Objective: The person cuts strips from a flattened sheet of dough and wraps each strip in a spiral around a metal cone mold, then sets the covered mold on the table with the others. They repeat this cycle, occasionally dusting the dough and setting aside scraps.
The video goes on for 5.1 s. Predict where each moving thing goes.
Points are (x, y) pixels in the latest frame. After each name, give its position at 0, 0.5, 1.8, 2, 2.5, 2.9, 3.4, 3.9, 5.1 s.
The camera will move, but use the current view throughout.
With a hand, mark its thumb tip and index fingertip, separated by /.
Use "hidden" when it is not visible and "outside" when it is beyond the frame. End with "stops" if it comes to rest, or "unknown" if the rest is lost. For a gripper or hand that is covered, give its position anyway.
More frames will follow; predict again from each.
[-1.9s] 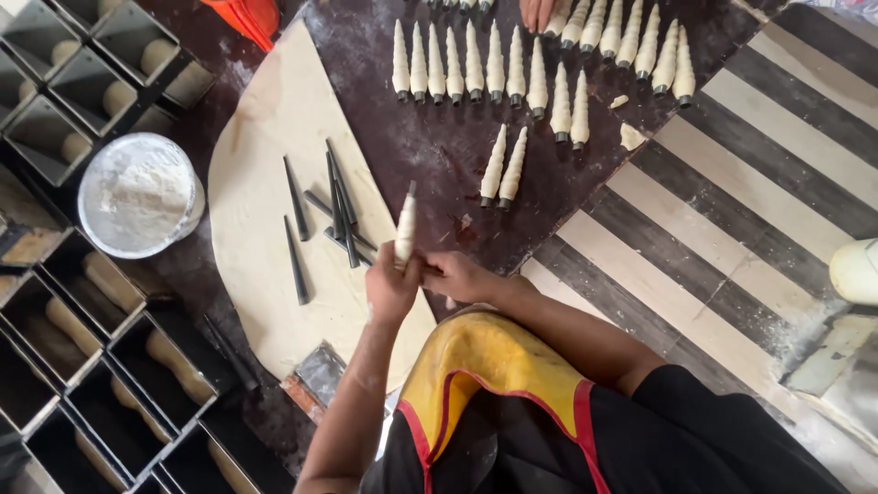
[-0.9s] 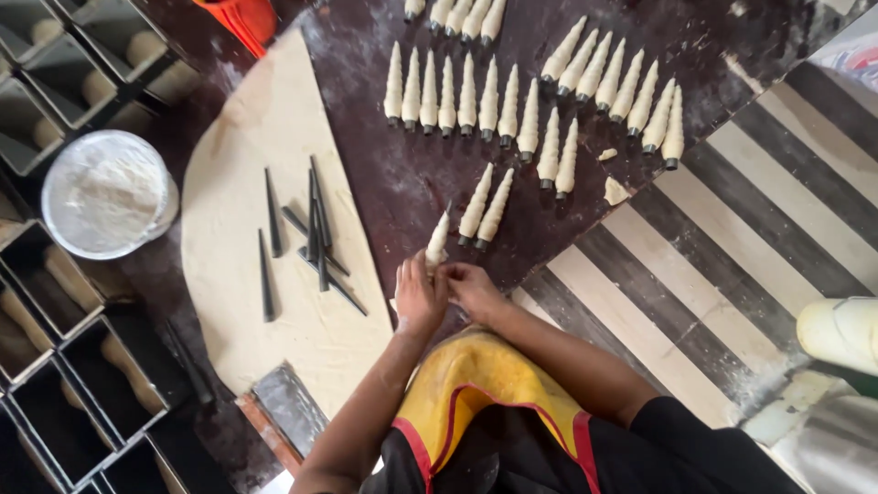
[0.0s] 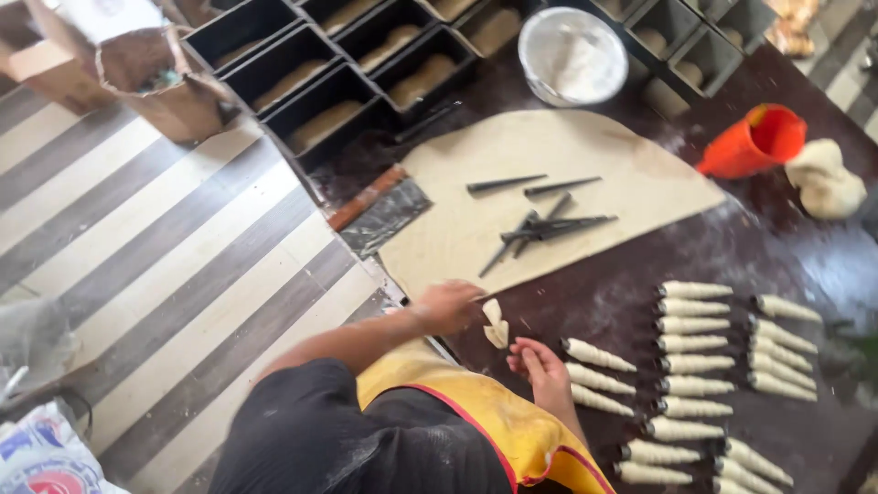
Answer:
wooden-handled dough scraper: (380, 211) (380, 211) (380, 211) (380, 211) (380, 211) (354, 216) (319, 219) (624, 206) (555, 256)
metal cone mold: hidden hidden hidden hidden hidden (575, 212) (636, 168) stops
left hand: (470, 309)/(480, 295) (281, 340)/(279, 339) (315, 279)/(310, 282) (324, 273)/(320, 276) (320, 250)/(315, 248) (369, 229)/(363, 197) (370, 238)/(381, 212) (689, 227)/(726, 200) (590, 286)/(633, 261)
right hand: (529, 352)/(520, 342) (310, 311)/(303, 304) (195, 264)/(218, 290) (198, 257)/(225, 281) (488, 248)/(490, 247) (562, 212)/(575, 222) (614, 246)/(623, 243) (689, 225)/(709, 219) (586, 279)/(614, 266)

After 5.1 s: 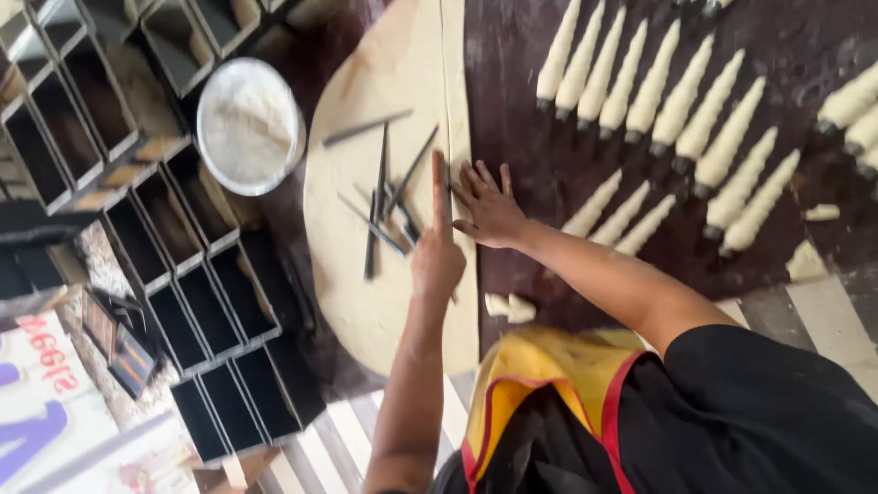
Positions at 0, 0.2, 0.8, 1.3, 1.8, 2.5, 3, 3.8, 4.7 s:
wooden-handled dough scraper: (440, 192) (430, 258) (406, 356) (400, 408) (327, 417) (320, 368) stops
metal cone mold: (300, 295) (300, 295) (300, 295) (300, 295) (300, 295) (300, 295) (282, 278) (428, 283) (433, 314)
long dough strip: (457, 96) (457, 96) (457, 96) (457, 96) (457, 96) (457, 96) (459, 131) (476, 258) (459, 246)
left hand: (446, 250)/(429, 193) (439, 304)/(423, 247) (429, 383)/(410, 330) (425, 432)/(405, 386) (360, 436)/(331, 408) (295, 296)/(283, 284) (303, 302)/(292, 297) (402, 312)/(407, 293) (407, 357)/(407, 337)
right hand: (453, 218)/(450, 174) (449, 233)/(444, 184) (444, 346)/(433, 300) (451, 347)/(444, 309) (452, 358)/(442, 334) (461, 174)/(457, 152) outside (462, 274)/(454, 270) (456, 301)/(450, 289)

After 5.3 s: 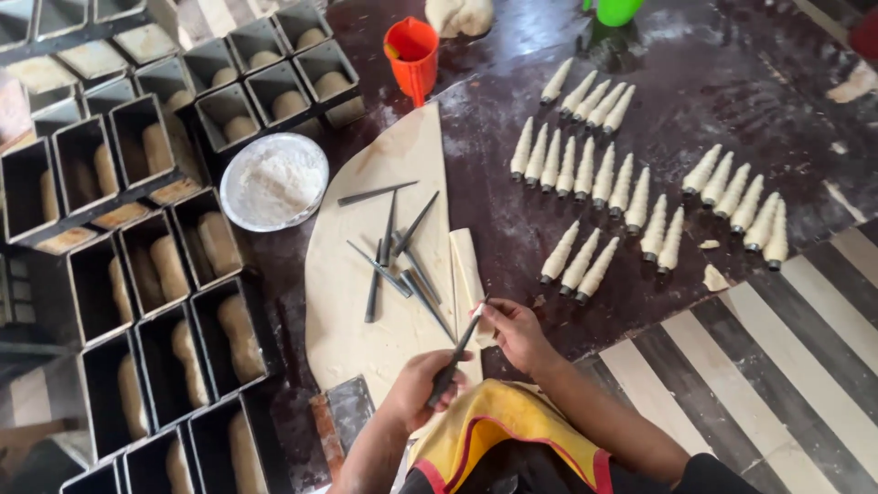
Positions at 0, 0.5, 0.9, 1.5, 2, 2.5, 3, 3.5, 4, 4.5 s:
metal cone mold: (457, 354) (467, 327) (464, 331) (479, 310) (485, 303) (489, 298) (480, 296) (477, 291) (486, 281) (484, 279)
long dough strip: (469, 281) (459, 272) (457, 280) (460, 270) (457, 268) (459, 266) (458, 269) (456, 274) (464, 312) (461, 318)
left hand: (448, 355)/(468, 354) (445, 346)/(454, 344) (452, 349)/(457, 339) (453, 335)/(452, 327) (436, 310)/(439, 307) (439, 310)/(450, 311) (430, 309)/(441, 310) (432, 308)/(441, 308) (441, 295)/(445, 294) (439, 293)/(442, 290)
right hand: (489, 307)/(478, 305) (486, 307)/(470, 304) (488, 317)/(471, 309) (485, 314)/(471, 309) (488, 310)/(480, 299) (486, 308)/(478, 296) (474, 306)/(467, 293) (466, 305)/(459, 295) (467, 295)/(462, 281) (463, 296)/(457, 279)

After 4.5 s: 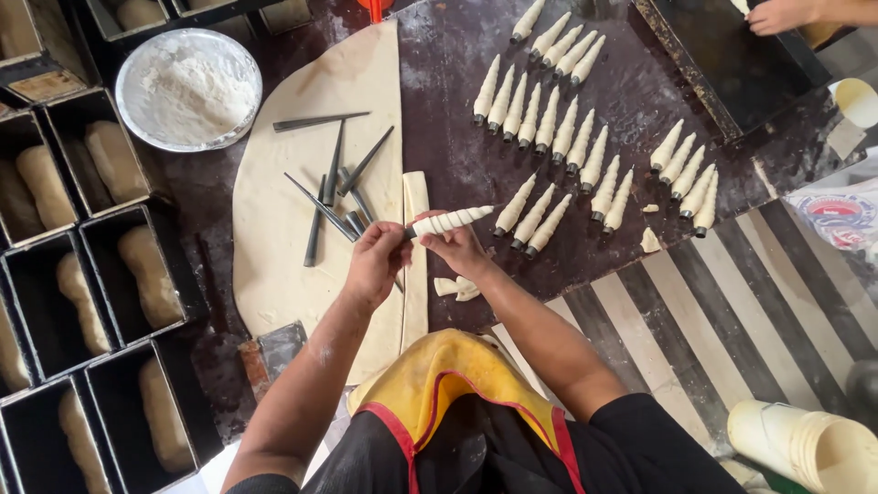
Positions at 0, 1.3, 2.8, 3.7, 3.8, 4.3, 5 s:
metal cone mold: (447, 222) (455, 209) (454, 215) (477, 184) stops
metal cone mold: (365, 161) (365, 161) (365, 161) (365, 161) (335, 138) (358, 229) (390, 243)
long dough strip: (416, 261) (411, 272) (397, 225) (379, 257) (384, 261) (402, 230) (398, 248)
left hand: (396, 232)/(400, 228) (401, 227)/(401, 221) (447, 239)/(438, 217) (326, 187)/(315, 165) (324, 184)/(316, 162) (357, 243)/(358, 227) (373, 265)/(372, 251)
right hand: (422, 238)/(417, 219) (421, 234)/(415, 210) (435, 250)/(429, 247) (391, 282)/(393, 277) (392, 275)/(396, 272) (430, 205)/(418, 202) (423, 220)/(413, 215)

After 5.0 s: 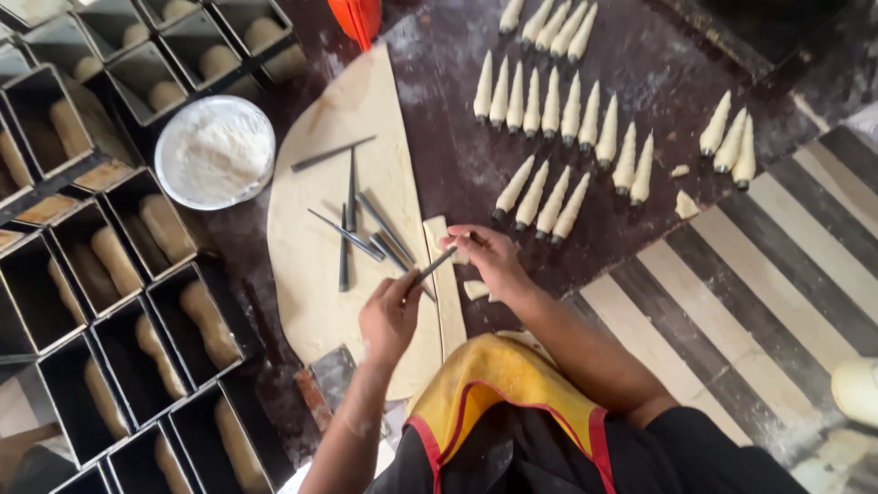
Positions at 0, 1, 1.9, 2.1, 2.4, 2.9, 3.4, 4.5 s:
metal cone mold: (434, 266) (450, 266) (430, 260) (431, 257) (427, 254) (427, 248) (440, 271) (450, 269)
long dough strip: (443, 268) (440, 276) (435, 281) (436, 284) (432, 286) (439, 287) (430, 315) (445, 322)
left hand: (423, 288)/(420, 275) (420, 291)/(430, 289) (393, 284)/(402, 279) (395, 286)/(402, 281) (392, 285)/(398, 280) (374, 289)/(381, 281) (389, 297)/(394, 296) (401, 299)/(407, 294)
right hand: (462, 237)/(452, 233) (471, 240)/(455, 236) (448, 247)/(439, 239) (443, 248)/(436, 241) (436, 249)/(429, 243) (434, 284)/(421, 278) (438, 279)/(426, 265) (434, 290)/(425, 274)

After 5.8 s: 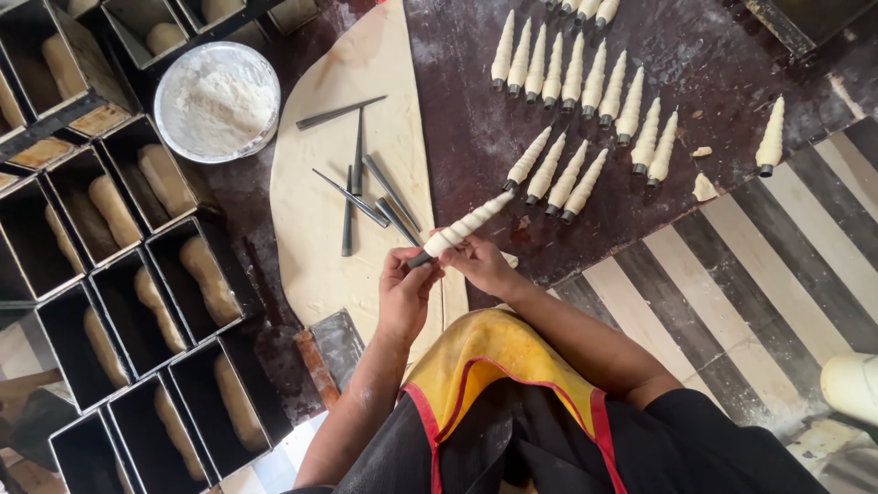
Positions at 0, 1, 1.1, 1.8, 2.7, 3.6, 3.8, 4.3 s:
metal cone mold: (460, 229) (469, 220) (464, 218) (451, 237) (504, 162) (494, 124) stops
metal cone mold: (390, 191) (390, 191) (390, 191) (390, 191) (390, 191) (390, 191) (326, 147) (415, 224)
long dough strip: (454, 288) (455, 293) (454, 294) (450, 305) (450, 305) (426, 247) (437, 239) (444, 226)
left hand: (417, 258)/(419, 251) (422, 261)/(422, 259) (424, 262)/(418, 260) (433, 249)/(421, 233) (491, 194)/(480, 176) (356, 161)/(337, 137) (332, 148)/(301, 135) (398, 259)/(398, 241)
right hand: (444, 255)/(435, 235) (443, 257)/(437, 239) (438, 262)/(435, 252) (435, 273)/(429, 265) (485, 224)/(491, 208) (433, 223)/(429, 220) (458, 186)/(444, 191) (461, 173)/(451, 171)

